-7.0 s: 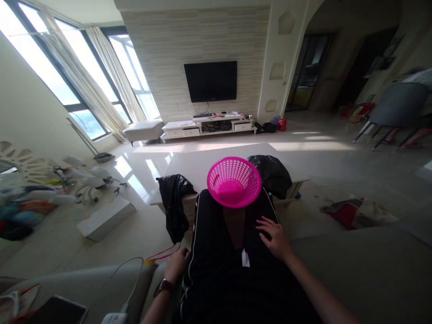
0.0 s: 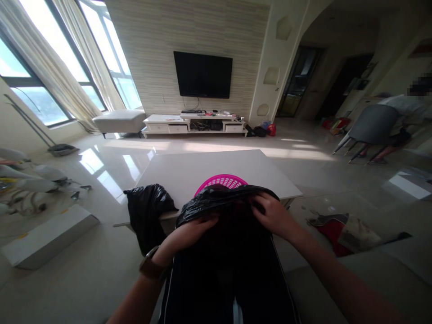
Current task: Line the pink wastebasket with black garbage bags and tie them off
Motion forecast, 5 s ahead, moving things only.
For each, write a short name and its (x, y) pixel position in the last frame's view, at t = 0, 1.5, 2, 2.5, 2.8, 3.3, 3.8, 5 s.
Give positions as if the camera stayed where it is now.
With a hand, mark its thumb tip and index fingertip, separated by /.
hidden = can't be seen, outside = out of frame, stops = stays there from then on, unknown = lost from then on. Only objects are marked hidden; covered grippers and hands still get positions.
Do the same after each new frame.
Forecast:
pink plastic wastebasket: (221, 191) (223, 209) (226, 208) (224, 191) (222, 193) (220, 191) (222, 191) (217, 192)
black garbage bag: (226, 207) (223, 209) (226, 207) (224, 187) (222, 190) (220, 188) (222, 189) (219, 191)
left hand: (214, 221)/(217, 213) (193, 224)/(196, 210) (206, 234)/(202, 234) (206, 208)/(199, 205) (203, 206)/(194, 202) (203, 213)/(200, 208) (207, 217)/(203, 216) (195, 213)/(192, 208)
right hand: (252, 207)/(243, 199) (256, 224)/(251, 214) (252, 230)/(252, 228) (249, 203)/(251, 201) (244, 208)/(245, 207) (243, 207)/(245, 200) (241, 209)/(245, 204) (252, 210)/(249, 210)

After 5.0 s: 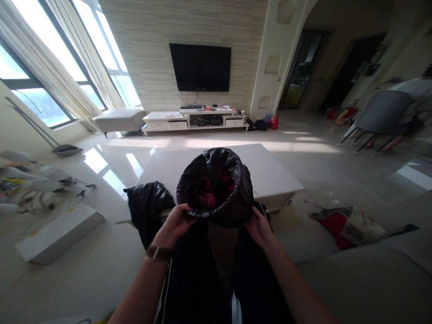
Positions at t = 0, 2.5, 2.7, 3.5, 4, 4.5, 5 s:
pink plastic wastebasket: (215, 189) (226, 213) (233, 213) (239, 231) (240, 236) (240, 243) (244, 246)
black garbage bag: (216, 187) (229, 216) (240, 217) (247, 247) (247, 257) (245, 269) (248, 252)
left hand: (192, 210)/(189, 206) (206, 252)/(194, 225) (226, 272)/(197, 225) (176, 245)/(185, 236) (176, 241)/(183, 245) (176, 249)/(184, 244) (158, 273)/(169, 240)
right hand: (250, 206)/(247, 206) (265, 231)/(265, 221) (271, 235)/(272, 223) (289, 241)/(287, 226) (292, 245)/(291, 227) (295, 251)/(293, 236) (295, 250)/(296, 236)

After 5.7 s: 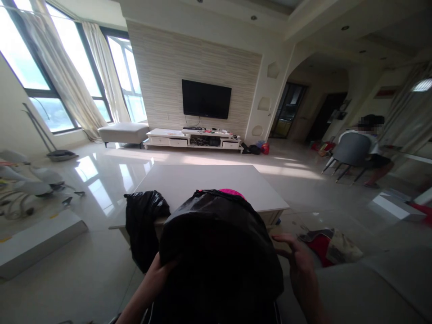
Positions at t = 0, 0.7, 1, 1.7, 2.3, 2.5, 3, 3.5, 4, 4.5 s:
pink plastic wastebasket: (221, 248) (227, 253) (230, 255) (227, 249) (213, 238) (210, 234) (212, 233) (210, 233) (229, 253) (231, 255)
black garbage bag: (221, 250) (230, 261) (228, 260) (225, 254) (216, 242) (210, 238) (212, 237) (210, 237) (228, 258) (232, 257)
right hand: (286, 247)/(274, 240) (280, 231)/(278, 231) (277, 227)/(273, 230) (294, 234)/(284, 234) (277, 255)/(266, 241) (269, 257)/(265, 252) (266, 252)/(259, 242) (280, 234)/(276, 233) (267, 213)/(266, 204) (266, 202)/(263, 202)

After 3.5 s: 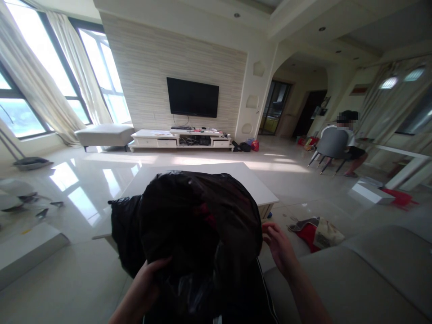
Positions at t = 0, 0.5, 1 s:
pink plastic wastebasket: (201, 232) (220, 249) (222, 252)
black garbage bag: (201, 236) (218, 255) (222, 254)
left hand: (173, 258)/(171, 247) (175, 262)/(169, 251) (174, 265)/(175, 257)
right hand: (267, 226)/(264, 226) (253, 208)/(253, 199) (252, 197)/(250, 197)

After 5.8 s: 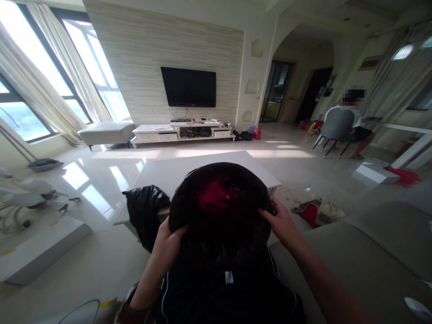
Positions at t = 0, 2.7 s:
pink plastic wastebasket: (219, 209) (211, 174)
black garbage bag: (219, 212) (210, 173)
left hand: (187, 223)/(187, 217) (196, 248)/(198, 230)

